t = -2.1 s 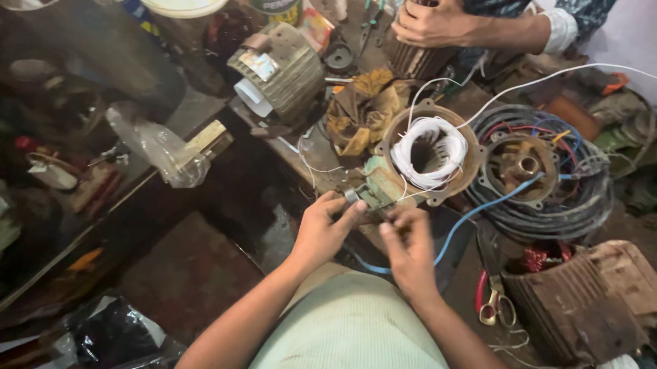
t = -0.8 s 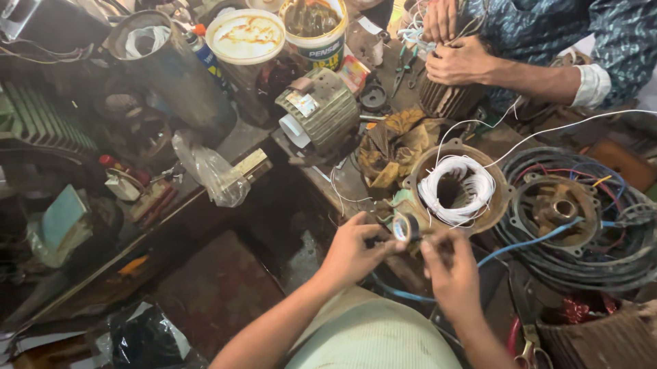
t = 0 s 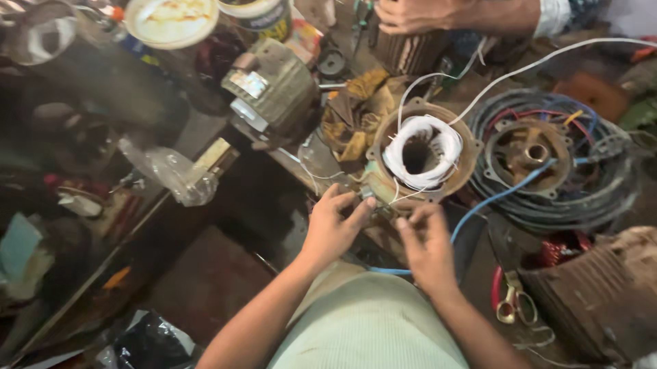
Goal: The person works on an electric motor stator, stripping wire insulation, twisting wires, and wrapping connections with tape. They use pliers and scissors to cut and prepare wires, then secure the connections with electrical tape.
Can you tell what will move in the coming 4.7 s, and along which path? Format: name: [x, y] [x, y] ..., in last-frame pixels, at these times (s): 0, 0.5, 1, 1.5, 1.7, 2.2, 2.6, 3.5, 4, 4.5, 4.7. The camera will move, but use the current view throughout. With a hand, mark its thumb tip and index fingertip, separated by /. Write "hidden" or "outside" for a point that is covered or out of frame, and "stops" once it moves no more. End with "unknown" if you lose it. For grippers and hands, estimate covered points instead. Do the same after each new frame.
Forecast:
black electrical tape roll: [368, 196] [389, 208] [372, 194] [395, 205] [380, 187] [406, 200] [389, 209] [395, 216] [392, 265] [367, 251] [358, 257]
blue power cable: [456, 228] [466, 215] [463, 227] [472, 217] [471, 222] [483, 210] [471, 222] [463, 239] [445, 245] [427, 256] [426, 254]
left hand: [374, 202]/[363, 208] [369, 212]/[367, 201] [380, 211]/[366, 216] [377, 213]/[375, 199] [381, 198]/[368, 198] [385, 207]/[383, 196] [377, 205]/[374, 195] [387, 199]/[381, 198] [365, 226]/[367, 205] [345, 260]/[343, 247] [342, 249]/[338, 240]
right hand: [396, 222]/[407, 218] [416, 201]/[418, 198] [396, 227]/[406, 225] [413, 206]/[416, 199] [409, 213]/[419, 204] [424, 191]/[422, 188] [408, 212]/[405, 199] [402, 216]/[387, 209] [399, 267]/[395, 262] [365, 268]/[367, 260] [365, 268]/[369, 265]

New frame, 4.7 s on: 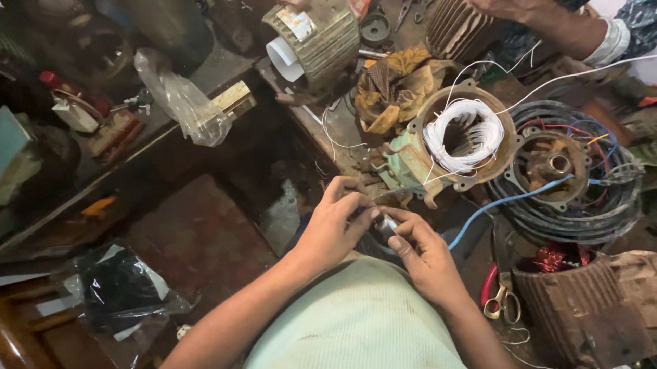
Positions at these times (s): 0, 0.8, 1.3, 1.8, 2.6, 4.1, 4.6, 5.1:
black electrical tape roll: [386, 224] [376, 181] [381, 184] [396, 202] [395, 167] [413, 167] [427, 174] [427, 170]
blue power cable: [462, 232] [465, 226] [467, 232] [467, 210] [474, 185] [491, 209] [511, 192] [494, 209]
left hand: [373, 213]/[369, 204] [374, 208]/[363, 201] [377, 202]/[372, 189] [375, 191]/[373, 183] [384, 186]/[387, 172] [408, 186]/[397, 182] [413, 178]/[410, 167] [424, 173]/[405, 175]
right hand: [391, 236]/[393, 236] [384, 197]/[391, 177] [399, 205]/[402, 182] [409, 204]/[419, 200] [415, 185]/[415, 174] [434, 192]/[441, 188] [456, 182]/[454, 178] [415, 203]/[426, 193]

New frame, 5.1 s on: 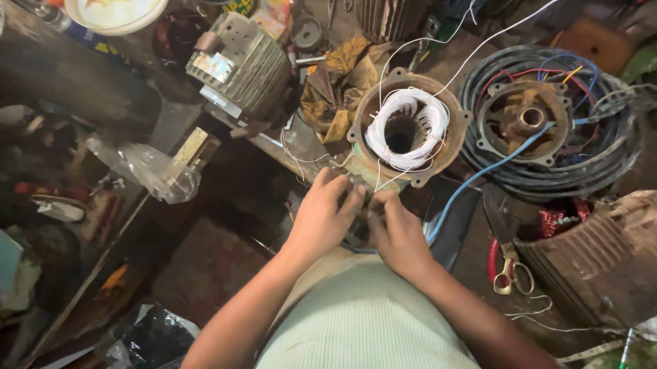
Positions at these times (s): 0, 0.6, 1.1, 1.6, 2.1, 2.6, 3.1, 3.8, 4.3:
black electrical tape roll: [368, 185] [366, 179] [380, 172] [377, 198] [379, 207] [420, 283] hidden hidden hidden
blue power cable: [448, 206] [455, 206] [475, 182] [463, 197] [460, 208] [461, 210] [446, 202] [432, 225] [441, 239]
left hand: [363, 191]/[348, 196] [370, 187]/[349, 197] [364, 194]/[361, 183] [361, 197]/[361, 183] [371, 187]/[363, 176] [376, 195]/[362, 192] [345, 170]/[376, 150] [371, 159]/[386, 155] [325, 252]/[346, 257]
right hand: [372, 216]/[380, 204] [386, 208]/[395, 198] [399, 169]/[395, 163] [394, 199]/[403, 181] [378, 200]/[366, 192] [425, 306]/[403, 287] [389, 241]/[394, 232] [333, 259]/[356, 247] [349, 274]/[356, 273]

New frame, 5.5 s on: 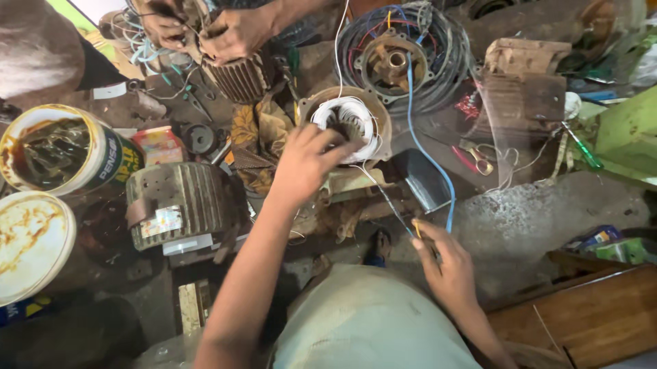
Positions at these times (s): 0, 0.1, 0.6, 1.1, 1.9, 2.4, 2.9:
blue power cable: [429, 158] [432, 160] [441, 170] [449, 171] [441, 170] [436, 167] [452, 158]
white stator lead wire: [483, 118] [442, 171] [443, 145] [420, 209] [428, 223] [443, 212] [286, 154]
left hand: [337, 162]/[360, 143] [353, 170]/[379, 157] [352, 173]/[364, 163] [349, 181]/[373, 174] [362, 202]/[382, 186] [395, 218]/[403, 199] [296, 125]/[282, 134]
right hand: [417, 243]/[419, 227] [414, 241]/[415, 224] [407, 244]/[407, 228] [402, 242]/[412, 216] [404, 218]/[407, 214] [419, 206]/[420, 202] [493, 181]/[498, 178]

